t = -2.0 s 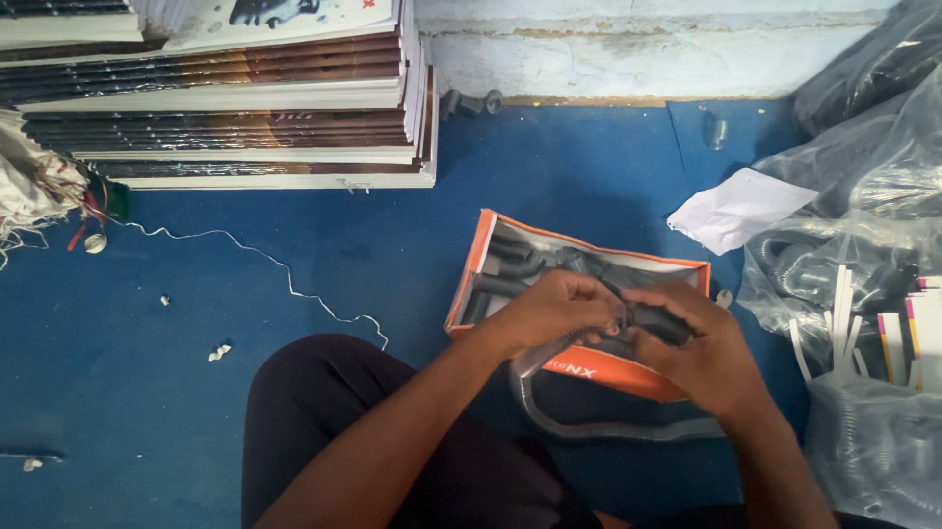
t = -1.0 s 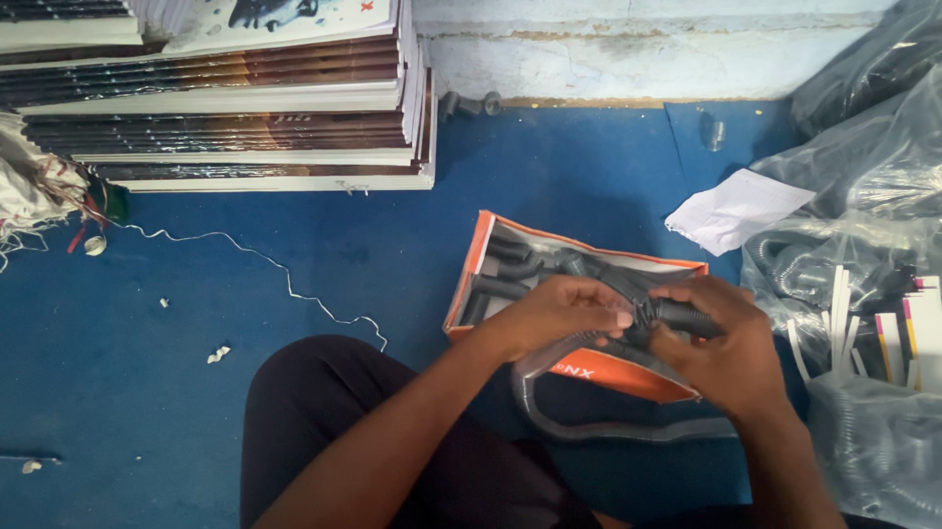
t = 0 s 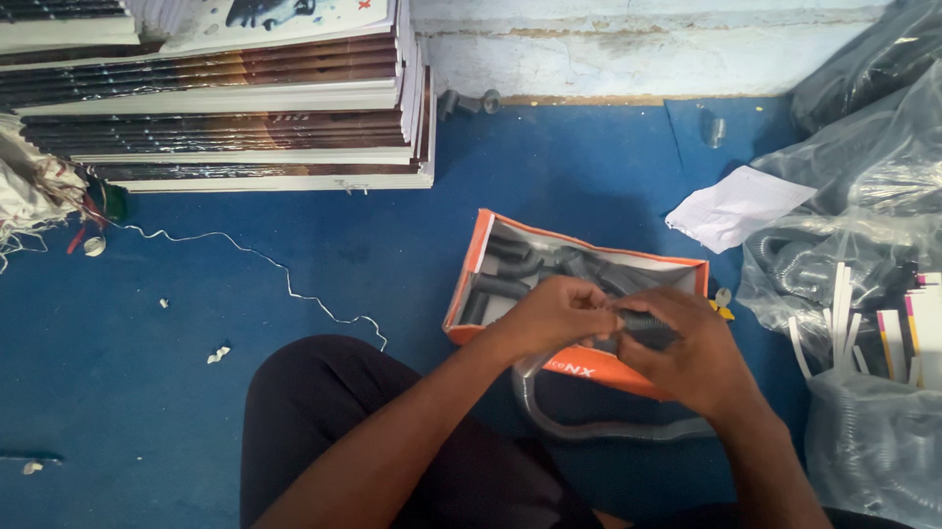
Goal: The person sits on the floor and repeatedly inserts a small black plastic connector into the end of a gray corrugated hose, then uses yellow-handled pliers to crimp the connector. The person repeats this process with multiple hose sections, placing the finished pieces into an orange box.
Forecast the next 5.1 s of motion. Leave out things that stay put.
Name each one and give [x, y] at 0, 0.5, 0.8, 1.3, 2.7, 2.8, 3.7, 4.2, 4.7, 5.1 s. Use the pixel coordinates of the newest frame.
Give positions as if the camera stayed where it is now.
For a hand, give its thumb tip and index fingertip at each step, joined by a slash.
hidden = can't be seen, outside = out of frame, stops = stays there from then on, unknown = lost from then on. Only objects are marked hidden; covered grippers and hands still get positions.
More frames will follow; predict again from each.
black plastic connector: [646, 329] [672, 321] [654, 326] [642, 332] [647, 333] [657, 331] [756, 304] hidden hidden hidden
yellow-handled pliers: [721, 310] [721, 310] [721, 310] [721, 310] [721, 310] [721, 310] [721, 310] [719, 315] [722, 315] [741, 310]
left hand: [620, 323]/[611, 324] [615, 317]/[624, 319] [610, 312]/[616, 316] [611, 325]/[615, 318] [614, 328]/[614, 312] [622, 323]/[618, 311] [606, 304]/[613, 301] [608, 293]/[612, 291] [600, 292]/[605, 290] [593, 283]/[599, 281]
right hand: [620, 343]/[618, 303] [645, 334]/[647, 302] [627, 345]/[627, 310] [617, 349]/[616, 306] [616, 347]/[617, 316] [622, 341]/[628, 308] [719, 299]/[724, 288] [706, 330]/[717, 331] [710, 319]/[734, 346] [733, 303]/[731, 326]

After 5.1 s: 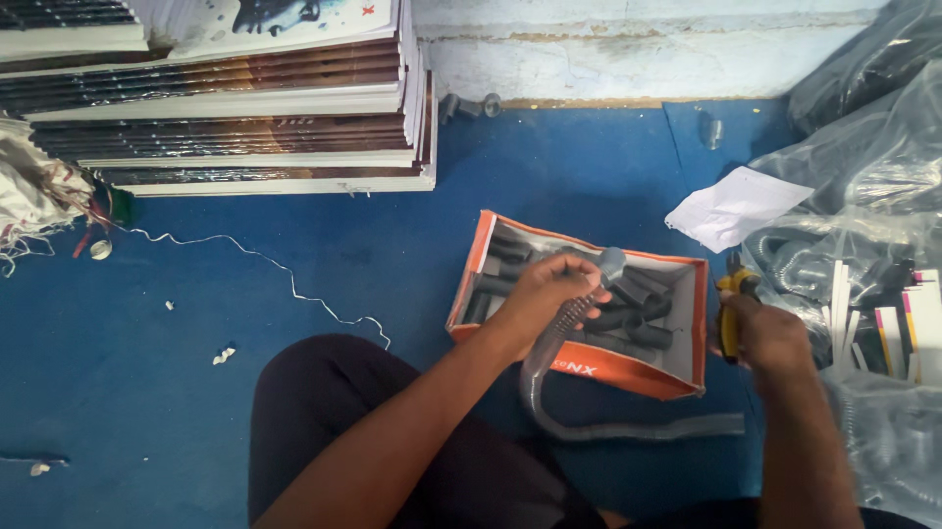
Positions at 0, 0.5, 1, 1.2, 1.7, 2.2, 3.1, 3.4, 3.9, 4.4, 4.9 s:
yellow-handled pliers: [733, 301] [667, 345] [642, 349] [643, 346] [630, 342] [621, 341] [677, 306] [732, 300] [715, 304] [714, 323] [712, 357]
left hand: [591, 279]/[598, 278] [589, 282]/[595, 278] [593, 278]/[599, 276] [593, 278]/[601, 275] [579, 277]/[588, 278] [573, 279]/[580, 283] [577, 291]/[569, 295] [569, 284]/[567, 296] [563, 252]/[565, 277] [552, 235]/[580, 278] [549, 230]/[582, 261]
right hand: [730, 299]/[729, 323] [683, 340]/[664, 362] [651, 345]/[625, 365] [651, 342]/[625, 365] [626, 327]/[628, 352] [613, 335]/[617, 359] [693, 298]/[664, 307] [749, 300]/[734, 313] [712, 318]/[713, 345] [716, 318]/[710, 308] [563, 349]/[586, 305]

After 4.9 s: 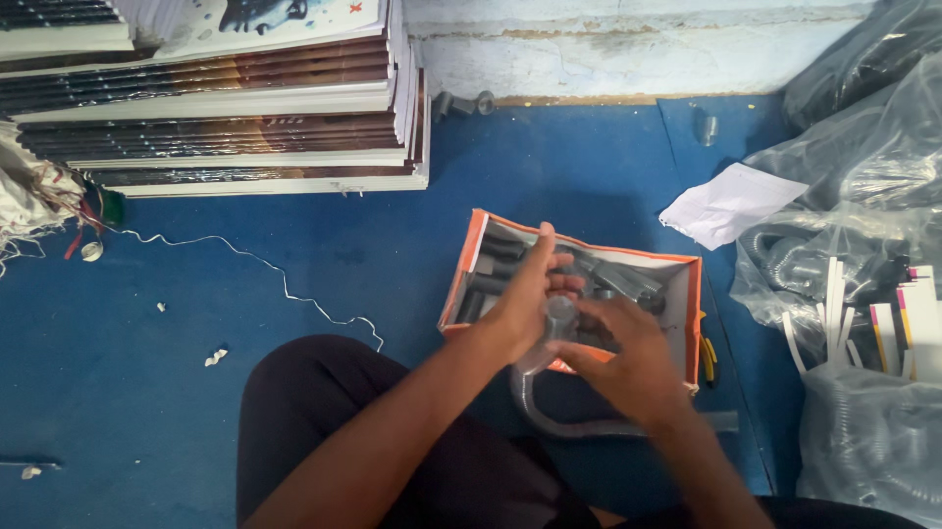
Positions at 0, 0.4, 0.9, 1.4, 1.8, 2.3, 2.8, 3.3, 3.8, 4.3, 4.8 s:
gray corrugated hose: [536, 417] [547, 403] [534, 384] [521, 369] [528, 354] [553, 326] [558, 337] [559, 380] stops
left hand: [543, 229]/[576, 259] [585, 255]/[612, 304] [600, 290]/[592, 316] [557, 233]/[561, 260] [552, 160]/[578, 195] [534, 144]/[559, 181] [576, 241]/[588, 236] [593, 311]/[610, 280] [612, 301]/[607, 289] [606, 299]/[606, 293] [596, 298]/[604, 301]
right hand: [556, 349]/[579, 304] [620, 319]/[618, 295] [617, 325]/[619, 276] [617, 325]/[606, 302] [546, 423]/[554, 377] [551, 373]/[552, 358] [560, 379]/[563, 341] [651, 308]/[640, 286] [641, 300]/[628, 292] [641, 301]/[625, 302] [637, 303]/[624, 307]

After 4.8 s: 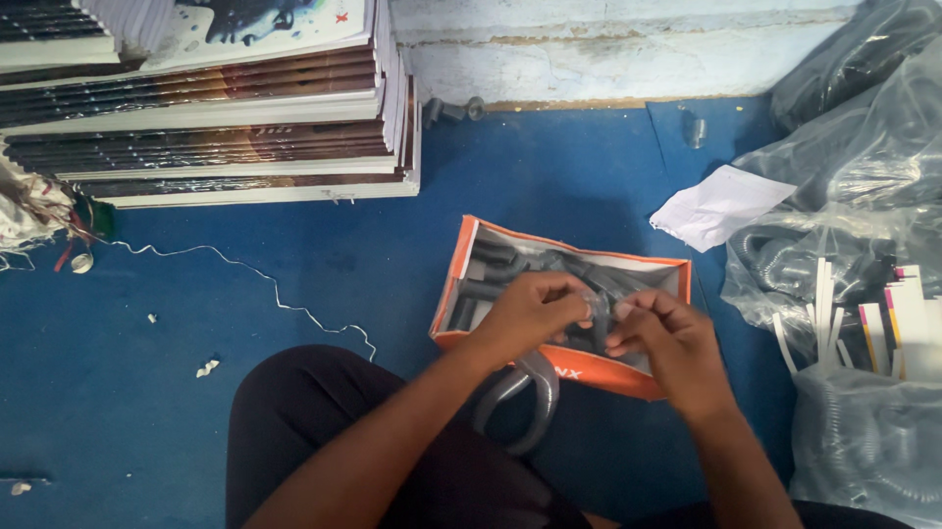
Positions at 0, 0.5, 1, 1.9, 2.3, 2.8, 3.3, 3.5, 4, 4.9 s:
black plastic connector: hidden [633, 316] [631, 320] [621, 325] [623, 324] [608, 324] [600, 333] [602, 331] [618, 314] [611, 327]
left hand: [587, 304]/[595, 306] [590, 310]/[590, 312] [607, 317]/[604, 325] [599, 322]/[598, 328] [594, 320]/[600, 323] [575, 317]/[579, 326] [574, 327]/[576, 334] [580, 324]/[581, 328] [575, 311]/[585, 310] [584, 322]/[585, 323]
right hand: [628, 308]/[615, 312] [602, 334]/[614, 284] [615, 329]/[618, 304] [600, 337]/[601, 305] [608, 338]/[607, 309] [597, 340]/[597, 310] [582, 348]/[577, 311] [583, 340]/[581, 309] [603, 327]/[600, 293] [583, 336]/[590, 303]

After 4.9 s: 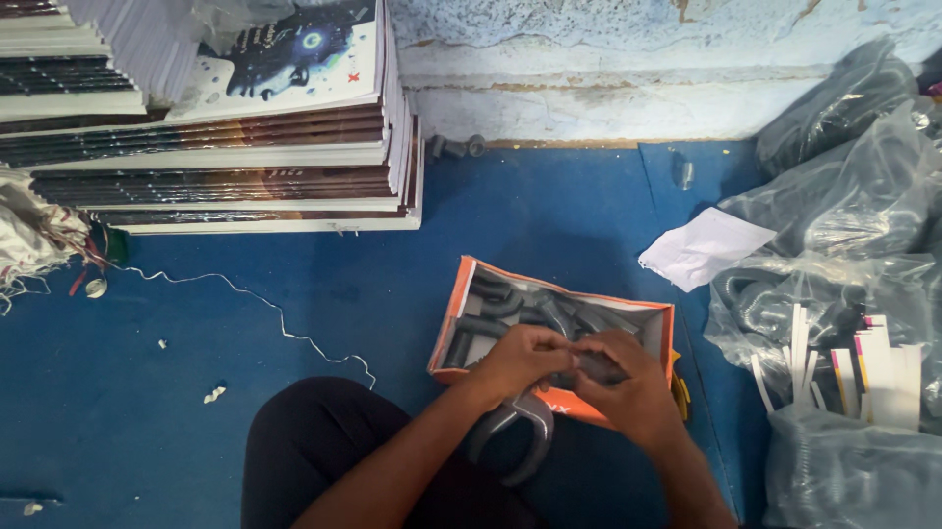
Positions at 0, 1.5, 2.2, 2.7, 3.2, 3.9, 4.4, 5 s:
black plastic connector: [599, 367] [603, 371] [611, 360] [596, 368] [607, 369] [611, 363] [605, 368] [623, 363]
left hand: [575, 361]/[577, 361] [580, 365]/[584, 354] [570, 356]/[579, 339] [575, 359]/[578, 338] [583, 364]/[584, 349] [574, 357]/[579, 333] [578, 361]/[582, 334] [585, 360]/[587, 337]
right hand: [574, 374]/[580, 344] [575, 374]/[585, 347] [596, 371]/[593, 341] [571, 379]/[577, 342] [585, 371]/[589, 346] [592, 371]/[594, 341] [584, 373]/[587, 339] [605, 370]/[606, 342]

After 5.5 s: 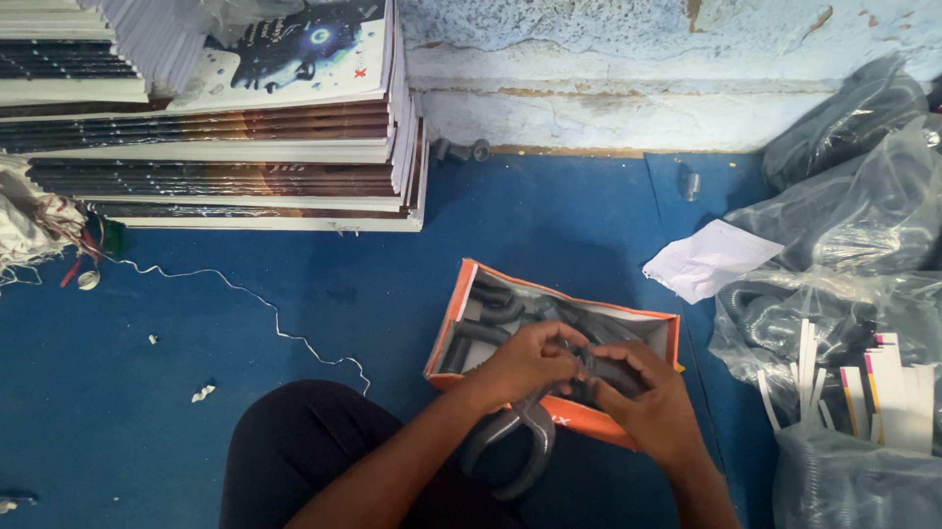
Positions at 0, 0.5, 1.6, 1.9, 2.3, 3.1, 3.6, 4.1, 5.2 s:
right hand: [591, 384]/[594, 351] [572, 389]/[583, 352] [588, 390]/[583, 353] [581, 396]/[581, 359] [593, 387]/[600, 359] [586, 393]/[585, 357] [583, 390]/[591, 362] [606, 383]/[607, 357] [585, 387]/[590, 359]

